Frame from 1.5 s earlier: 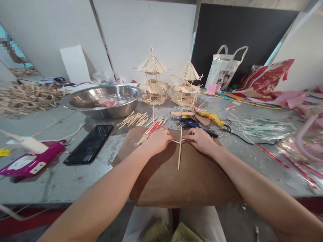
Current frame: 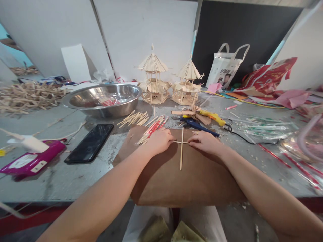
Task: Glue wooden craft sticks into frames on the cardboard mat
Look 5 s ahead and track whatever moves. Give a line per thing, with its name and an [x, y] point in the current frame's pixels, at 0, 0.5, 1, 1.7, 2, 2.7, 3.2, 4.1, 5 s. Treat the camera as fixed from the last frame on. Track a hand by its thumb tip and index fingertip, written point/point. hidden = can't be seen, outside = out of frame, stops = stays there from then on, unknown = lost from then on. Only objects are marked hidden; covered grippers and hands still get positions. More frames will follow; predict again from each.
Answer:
short wooden stick: [191, 143] [193, 139] [199, 130] [192, 138] [191, 139] stops
left hand: [173, 141]/[174, 142] [171, 140]/[175, 140] [161, 129]/[164, 128] [167, 140]/[172, 141] [164, 141]/[168, 143] [166, 142]/[167, 139] [162, 143]/[164, 144] [166, 139]/[169, 141] [167, 139]/[170, 141]
right hand: [190, 143]/[188, 144] [194, 139]/[192, 141] [198, 127]/[197, 122] [197, 138]/[196, 139] [194, 140]/[193, 140] [193, 141]/[192, 142] stops

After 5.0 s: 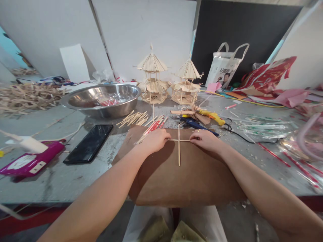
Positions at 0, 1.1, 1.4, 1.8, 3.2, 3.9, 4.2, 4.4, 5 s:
left hand: [167, 139]/[170, 141] [166, 139]/[170, 141] [166, 139]/[170, 141] [166, 139]/[170, 141] [153, 127]/[158, 126] [170, 139]/[170, 140] stops
right hand: [192, 141]/[190, 143] [192, 141]/[190, 142] [192, 141]/[190, 142] [192, 141]/[190, 142] [200, 131]/[199, 133] [190, 141]/[189, 141] stops

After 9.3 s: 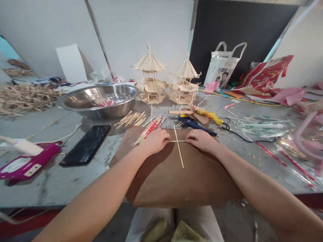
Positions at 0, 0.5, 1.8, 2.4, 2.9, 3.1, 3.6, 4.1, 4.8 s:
short wooden stick: [188, 141] [188, 141] [187, 138] [188, 135] [184, 141] [183, 140] [182, 138] [180, 138] [182, 140]
left hand: [168, 140]/[169, 143] [168, 140]/[169, 143] [168, 139]/[168, 141] [172, 138]/[169, 139] [175, 141]/[170, 146] [175, 141]/[169, 145] [173, 139]/[168, 143] [171, 140]/[169, 140] [171, 142]/[168, 143]
right hand: [187, 141]/[187, 142] [187, 141]/[187, 142] [188, 138]/[187, 140] [189, 135]/[188, 137] [184, 141]/[182, 143] [183, 141]/[181, 143] [186, 138]/[184, 139] [187, 138]/[187, 139] [236, 118]/[235, 120]

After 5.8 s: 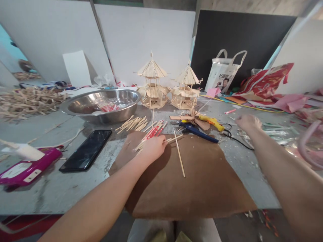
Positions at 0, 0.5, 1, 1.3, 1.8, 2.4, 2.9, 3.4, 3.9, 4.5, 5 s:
short wooden stick: [174, 140] [169, 145] [172, 146] [173, 146] [172, 145] [171, 147] [170, 147] [164, 154] stops
blue pipe cutter: [196, 132] [196, 132] [196, 132] [196, 132] [196, 132] [193, 129] [192, 129] [190, 131] [190, 130] [188, 131] [186, 132]
flat wooden strip: [181, 118] [181, 118] [181, 118] [181, 118] [181, 118] [181, 118] [180, 117] [178, 119] [178, 118] [175, 119] [174, 120]
left hand: [166, 142]/[163, 145] [167, 146]/[167, 144] [175, 144]/[174, 146] [175, 144]/[175, 147] [175, 145]/[173, 147] [174, 146]/[173, 148] [174, 145]/[172, 148] [172, 140]/[171, 142] [171, 139]/[171, 142] [171, 143]/[170, 145] [166, 133]/[167, 134]
right hand: [234, 118]/[234, 120] [181, 139]/[180, 141] [179, 144]/[178, 145] [180, 144]/[178, 146] [190, 136]/[188, 138] [200, 133]/[199, 130] [198, 132]/[196, 128] [196, 135]/[195, 129] [196, 134]/[195, 129] [194, 134]/[192, 129] [194, 135]/[191, 131]

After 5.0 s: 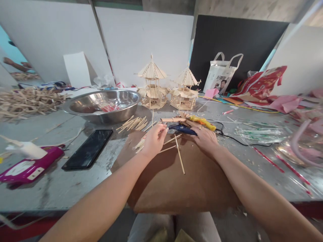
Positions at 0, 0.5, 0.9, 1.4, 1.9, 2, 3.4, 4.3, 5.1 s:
blue pipe cutter: [186, 130] [186, 131] [187, 130] [190, 127] [200, 116] [205, 114] [200, 121] [207, 122] [191, 135]
left hand: [166, 132]/[167, 133] [165, 129]/[165, 131] [166, 130]/[166, 133] [168, 131]/[166, 134] [167, 133]/[165, 136] [167, 133]/[165, 136] [175, 136]/[174, 139] [181, 143]/[177, 146] [175, 137]/[175, 140]
right hand: [193, 134]/[190, 130] [192, 135]/[189, 131] [194, 135]/[191, 130] [193, 132]/[194, 128] [199, 124]/[201, 129] [202, 122]/[204, 128] [197, 131]/[191, 128] [201, 137]/[190, 128] [191, 143]/[188, 132]

